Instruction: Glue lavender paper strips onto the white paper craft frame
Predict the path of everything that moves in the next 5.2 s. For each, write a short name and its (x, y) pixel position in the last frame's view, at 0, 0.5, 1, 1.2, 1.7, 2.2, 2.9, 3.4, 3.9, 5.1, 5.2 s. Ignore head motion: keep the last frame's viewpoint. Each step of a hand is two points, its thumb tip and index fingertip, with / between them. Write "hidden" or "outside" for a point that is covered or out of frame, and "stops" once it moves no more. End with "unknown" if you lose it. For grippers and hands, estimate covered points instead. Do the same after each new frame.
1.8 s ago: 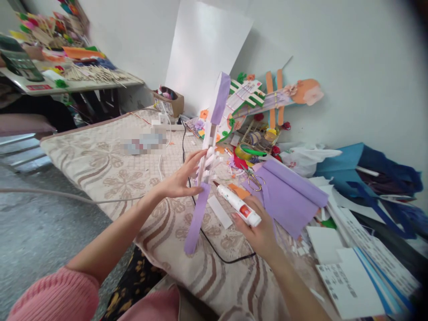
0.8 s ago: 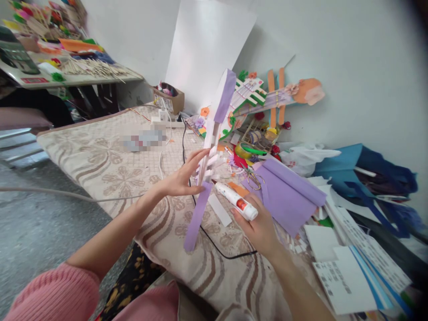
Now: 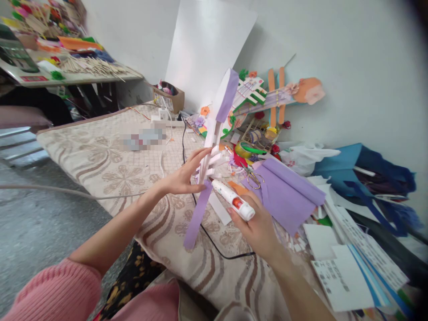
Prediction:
white hot glue gun: (233, 200) (230, 196) (231, 197) (232, 198) (240, 204) (235, 200) (241, 191) (244, 192) (242, 198) hidden hidden
small white rectangular strip: (220, 210) (220, 210) (220, 210) (220, 210) (220, 210) (220, 210) (220, 210) (220, 210) (218, 206) (218, 199) (217, 196)
right hand: (231, 209)/(231, 208) (230, 205)/(228, 198) (230, 206)/(230, 204) (231, 206)/(232, 206) (238, 211)/(239, 212) (233, 208)/(236, 209) (237, 197)/(236, 189) (247, 206)/(253, 194) (222, 215)/(221, 203) (227, 208)/(218, 193) (227, 204)/(218, 189)

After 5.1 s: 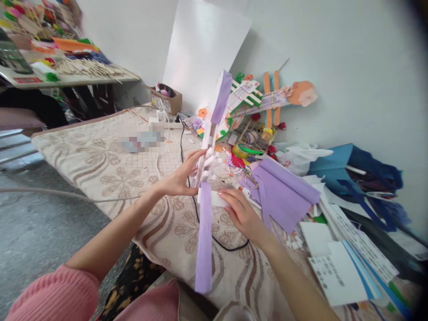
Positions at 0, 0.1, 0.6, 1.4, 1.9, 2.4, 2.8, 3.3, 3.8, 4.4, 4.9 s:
small white rectangular strip: (217, 199) (217, 196) (210, 187) (209, 187) (206, 185) (205, 186) (204, 186) (201, 184) (212, 185) (220, 182) (219, 183)
right hand: (227, 207)/(217, 193) (226, 204)/(217, 190) (226, 197)/(214, 184) (229, 195)/(215, 184) (228, 194)/(213, 183) (227, 194)/(212, 184) (222, 196)/(214, 183) (223, 195)/(213, 183) (222, 197)/(212, 185) (224, 192)/(213, 180) (226, 190)/(213, 180)

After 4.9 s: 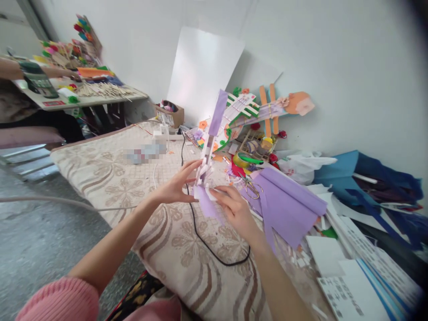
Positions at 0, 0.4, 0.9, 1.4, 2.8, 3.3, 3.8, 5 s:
small white rectangular strip: (211, 194) (202, 196) (205, 193) (211, 192) (213, 195) (214, 194) (217, 196) (220, 197)

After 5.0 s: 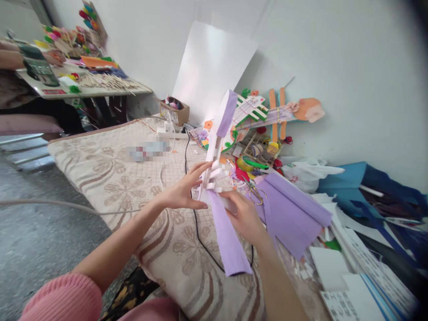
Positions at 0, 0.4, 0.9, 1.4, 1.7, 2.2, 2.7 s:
right hand: (222, 208)/(219, 199) (219, 207)/(216, 199) (216, 207)/(215, 198) (218, 209)/(224, 188) (215, 211)/(207, 202) (209, 219)/(203, 212) (223, 188)/(212, 177)

